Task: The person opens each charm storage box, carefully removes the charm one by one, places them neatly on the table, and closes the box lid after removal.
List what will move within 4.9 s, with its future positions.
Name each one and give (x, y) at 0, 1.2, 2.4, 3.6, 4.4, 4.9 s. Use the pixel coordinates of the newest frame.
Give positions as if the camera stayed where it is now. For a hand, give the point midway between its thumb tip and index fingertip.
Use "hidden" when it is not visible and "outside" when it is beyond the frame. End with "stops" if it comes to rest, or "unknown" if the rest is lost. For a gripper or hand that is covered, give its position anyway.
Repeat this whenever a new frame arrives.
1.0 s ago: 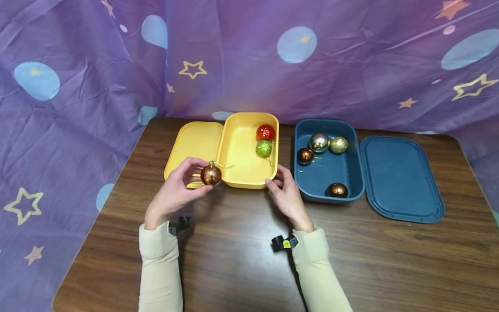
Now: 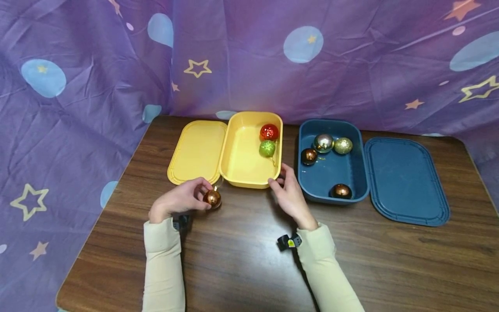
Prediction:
green glitter ball ornament: (267, 148) (267, 148) (267, 148) (267, 148) (267, 152) (263, 157)
left hand: (218, 199) (222, 195) (218, 174) (275, 142) (275, 153) (269, 156)

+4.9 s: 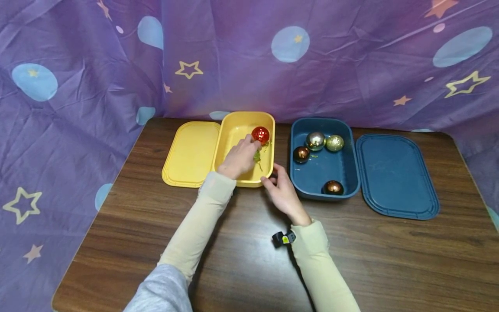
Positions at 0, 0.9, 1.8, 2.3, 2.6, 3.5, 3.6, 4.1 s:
green glitter ball ornament: (256, 156) (253, 163) (245, 157) (239, 162) (238, 166) (230, 175) (229, 180) (229, 193)
left hand: (262, 154) (262, 161) (257, 155) (251, 161) (249, 166) (238, 177) (237, 180) (240, 194)

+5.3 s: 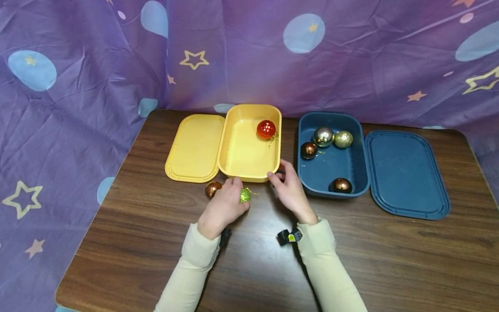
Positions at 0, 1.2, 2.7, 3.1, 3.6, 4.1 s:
left hand: (251, 196) (252, 193) (243, 180) (239, 157) (264, 131) (268, 124)

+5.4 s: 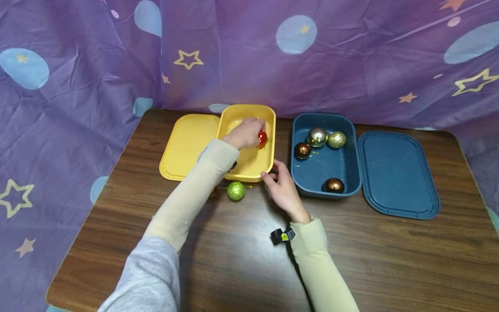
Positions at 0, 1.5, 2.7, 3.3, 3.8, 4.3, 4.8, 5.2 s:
shiny red ball ornament: (260, 138) (256, 149) (243, 174) (247, 191) (256, 205) (258, 209) (262, 205) (263, 204)
left hand: (269, 137) (265, 150) (250, 174) (256, 191) (264, 205) (267, 206) (271, 203) (270, 203)

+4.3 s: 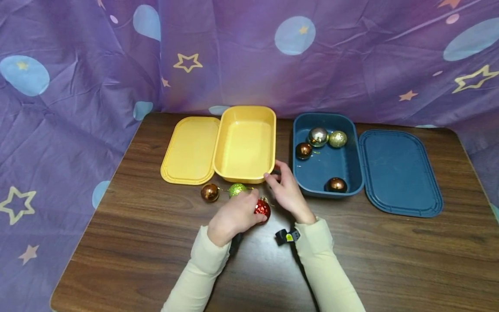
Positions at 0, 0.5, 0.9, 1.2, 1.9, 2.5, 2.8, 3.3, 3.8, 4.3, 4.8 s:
shiny red ball ornament: (260, 210) (264, 206) (265, 205) (267, 204) (266, 202) (268, 201) (272, 205) stops
left hand: (269, 207) (273, 204) (272, 204) (270, 203) (272, 199) (275, 195) (273, 185) (302, 157) (316, 153) stops
right hand: (276, 166) (277, 166) (277, 166) (278, 168) (374, 162) (370, 170) stops

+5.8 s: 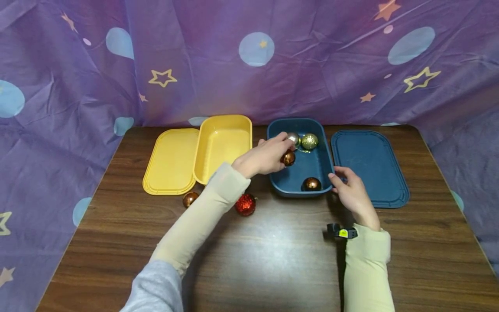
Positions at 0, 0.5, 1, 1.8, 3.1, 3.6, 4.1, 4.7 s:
shiny brown ball ornament: (288, 158) (284, 160) (275, 174) (269, 196) (279, 211) (278, 210) (280, 209) (283, 208)
left hand: (296, 159) (292, 162) (283, 177) (276, 198) (285, 208) (284, 207) stops

